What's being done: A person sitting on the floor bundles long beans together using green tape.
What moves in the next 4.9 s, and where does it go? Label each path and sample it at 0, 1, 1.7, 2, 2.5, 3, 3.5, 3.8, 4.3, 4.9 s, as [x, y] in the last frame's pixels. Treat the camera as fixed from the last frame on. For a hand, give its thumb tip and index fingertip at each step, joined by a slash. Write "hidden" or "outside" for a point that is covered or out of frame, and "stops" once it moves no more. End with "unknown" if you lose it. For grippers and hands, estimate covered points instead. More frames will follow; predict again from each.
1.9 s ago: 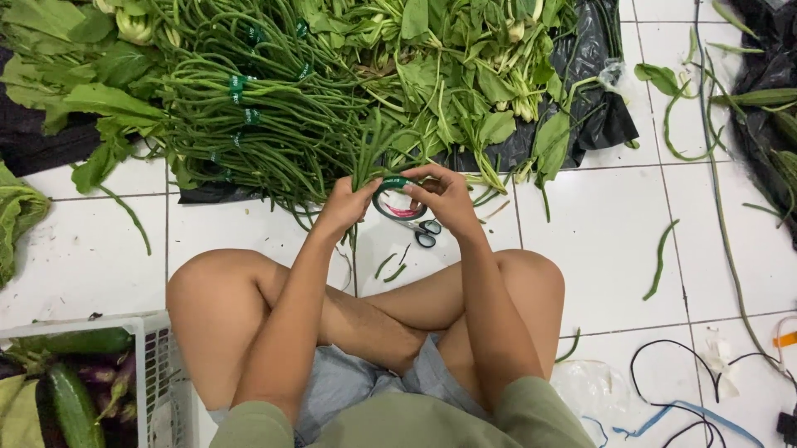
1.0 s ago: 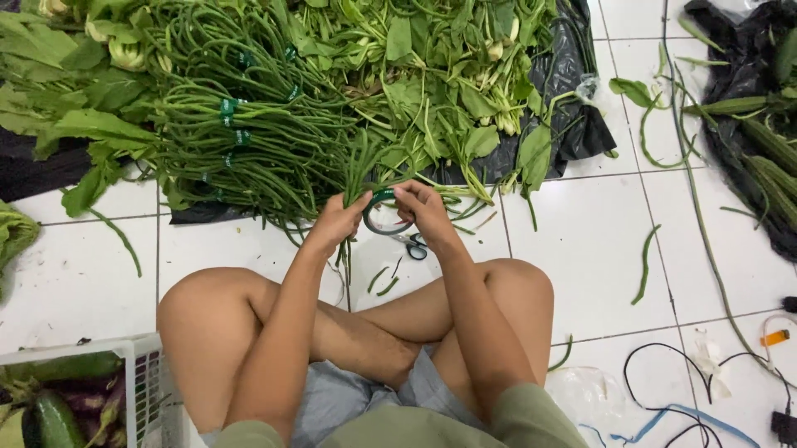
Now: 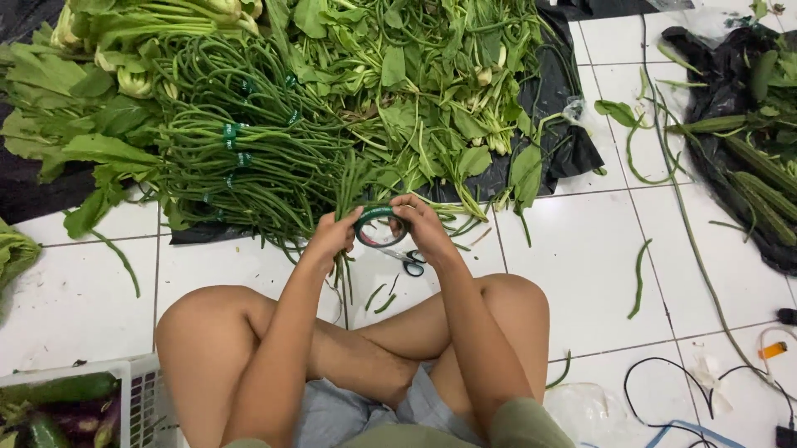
roll of green tape: [380, 227] [382, 220] [386, 230] [382, 229] [384, 229] [383, 230] [385, 230] [387, 212] [393, 220] [377, 217]
left hand: [360, 208]/[354, 225] [359, 205]/[354, 219] [371, 212]/[362, 229] [368, 211]/[356, 227] [366, 210]/[359, 227] [365, 212]/[356, 229] [368, 213]/[357, 232] [376, 212]/[372, 222] [355, 203]/[361, 215] [367, 197]/[366, 221]
right hand: [397, 207]/[392, 203] [395, 206]/[388, 213] [394, 210]/[398, 222] [395, 210]/[392, 219] [400, 211]/[396, 219] [396, 206]/[395, 226] [398, 211]/[397, 229] [400, 201]/[406, 212] [388, 205]/[398, 204] [371, 228]/[370, 227]

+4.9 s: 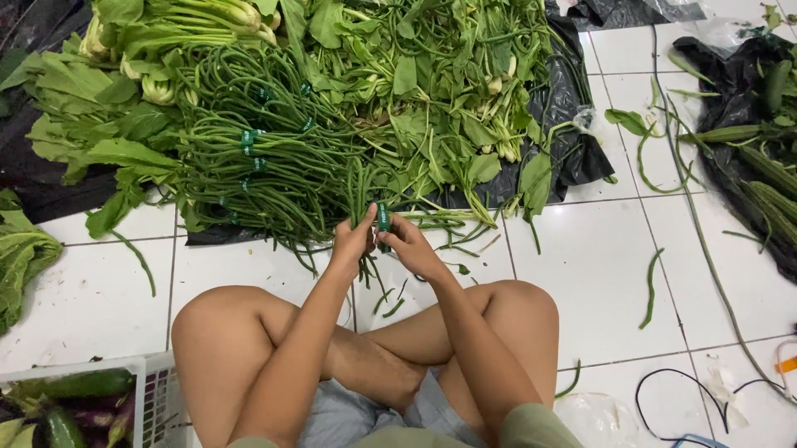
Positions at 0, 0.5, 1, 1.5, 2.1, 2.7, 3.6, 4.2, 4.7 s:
left hand: [375, 204]/[373, 228] [379, 203]/[377, 227] [385, 208]/[381, 230] [381, 207]/[379, 228] [380, 207]/[377, 229] [382, 208]/[379, 231] [387, 211]/[376, 225] stops

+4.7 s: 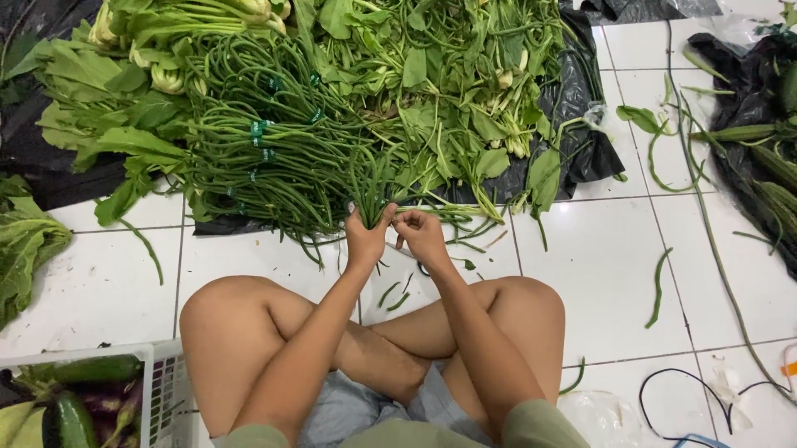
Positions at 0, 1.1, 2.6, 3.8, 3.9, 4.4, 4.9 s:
roll of green tape: [394, 213] [385, 215] [390, 219] [387, 220] [387, 220] [385, 209] [378, 202]
small bunch of long beans: [370, 208] [362, 209] [365, 213] [362, 212] [361, 211] [353, 208] [354, 206]
left hand: [393, 208]/[382, 214] [387, 204]/[375, 211] [389, 206]/[378, 214] [380, 204]/[375, 213] [378, 200]/[374, 212] [367, 193]/[378, 199] [371, 196]/[381, 199]
right hand: [398, 228]/[394, 225] [394, 220]/[390, 217] [397, 226]/[396, 225] [390, 225]/[389, 226] [391, 224]/[389, 226] [402, 211]/[398, 216] [401, 214]/[397, 215]

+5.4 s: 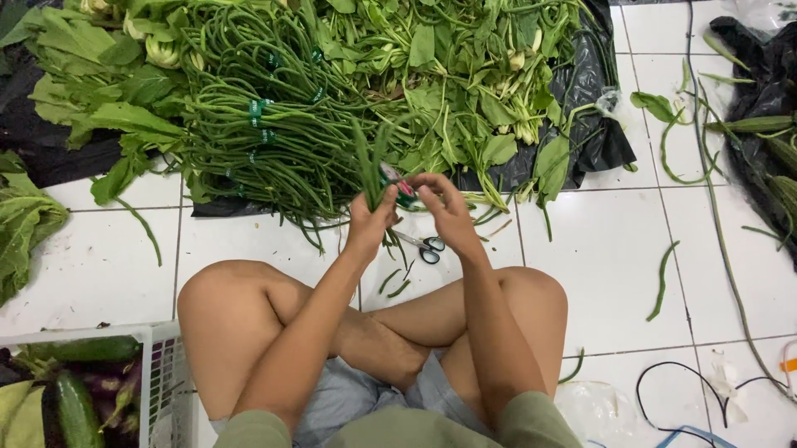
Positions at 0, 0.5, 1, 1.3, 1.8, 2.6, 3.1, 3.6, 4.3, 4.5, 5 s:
roll of green tape: [397, 183] [412, 210] [414, 212] [395, 192] [393, 187] [405, 185] [442, 225] [422, 228] [411, 218] [409, 220] [409, 228]
small bunch of long beans: [372, 189] [393, 197] [391, 198] [372, 192] [368, 191] [367, 192] [369, 195] [382, 193] [396, 199] [396, 201] [396, 207]
left hand: [393, 185]/[394, 198] [401, 195]/[409, 208] [408, 197]/[406, 213] [386, 183]/[384, 203] [389, 184]/[390, 199] [371, 174]/[379, 196] [383, 186]/[383, 201] [381, 195]/[377, 189] [397, 209]/[391, 198] stops
right hand: [417, 188]/[411, 180] [432, 184]/[425, 192] [436, 179]/[423, 184] [409, 212]/[413, 215] [402, 207]/[406, 211] [470, 190]/[469, 199] [446, 215]/[445, 219] [427, 221]/[426, 225] [407, 203]/[409, 211] [402, 201]/[403, 210] [401, 205]/[402, 210]

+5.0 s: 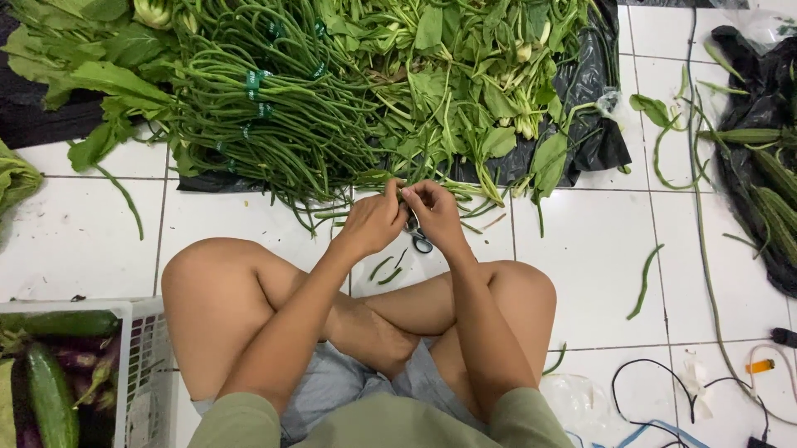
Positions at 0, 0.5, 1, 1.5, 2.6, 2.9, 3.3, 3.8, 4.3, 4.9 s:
roll of green tape: [411, 217] [410, 206] [406, 209] [394, 206] [399, 201] [401, 205] [407, 222] [409, 198] [421, 190] [438, 175]
small bunch of long beans: [398, 194] [401, 196] [394, 189] [389, 183] [393, 178] [399, 189] [417, 212] [422, 252] [402, 237] [414, 217]
left hand: [399, 202]/[396, 189] [400, 206]/[399, 191] [394, 186]/[391, 192] [392, 176]/[391, 192] [389, 169]/[394, 185] [396, 177]/[402, 191] [411, 201]/[418, 215] [414, 242]/[421, 245] [408, 241]/[411, 238] [414, 228]/[422, 215]
right hand: [405, 193]/[405, 198] [417, 182]/[403, 192] [440, 196]/[434, 208] [401, 211]/[396, 209] [392, 203]/[391, 198] [399, 203]/[396, 200] [396, 200]/[396, 201] [419, 184]/[402, 189] [440, 164]/[419, 172] [446, 164]/[442, 164]

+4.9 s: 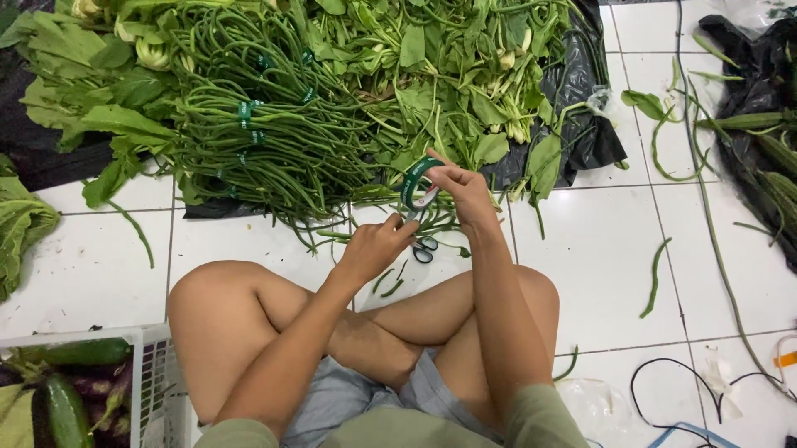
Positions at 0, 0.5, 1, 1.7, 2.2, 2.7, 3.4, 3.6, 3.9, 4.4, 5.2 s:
roll of green tape: [422, 184] [405, 189] [393, 196] [402, 207] [402, 208] [386, 220] [384, 216] [386, 216] [389, 215] [391, 216] [399, 215]
small bunch of long beans: [406, 227] [380, 221] [371, 209] [356, 197] [358, 190] [365, 203] [366, 201] [368, 199] [367, 202] [366, 205] [372, 206]
scissors: [420, 246] [420, 246] [420, 246] [420, 246] [420, 246] [420, 246] [429, 241] [437, 220] [386, 251] [380, 249] [384, 242]
left hand: [407, 237]/[413, 225] [396, 220]/[389, 214] [383, 207]/[384, 211] [360, 187]/[364, 186] [359, 178]/[361, 188] [365, 197]/[364, 209] [361, 195]/[361, 206] [363, 194]/[364, 204] [362, 194]/[365, 206] [361, 196]/[363, 208] [367, 197]/[369, 206]
right hand: [429, 173]/[426, 174] [410, 191]/[415, 193] [389, 209]/[408, 206] [408, 205]/[419, 221] [412, 200]/[415, 219] [410, 213]/[410, 219] [439, 250]/[448, 250] [444, 234]/[453, 238] [387, 242]/[385, 267] [386, 240]/[379, 268] [391, 229]/[378, 254]

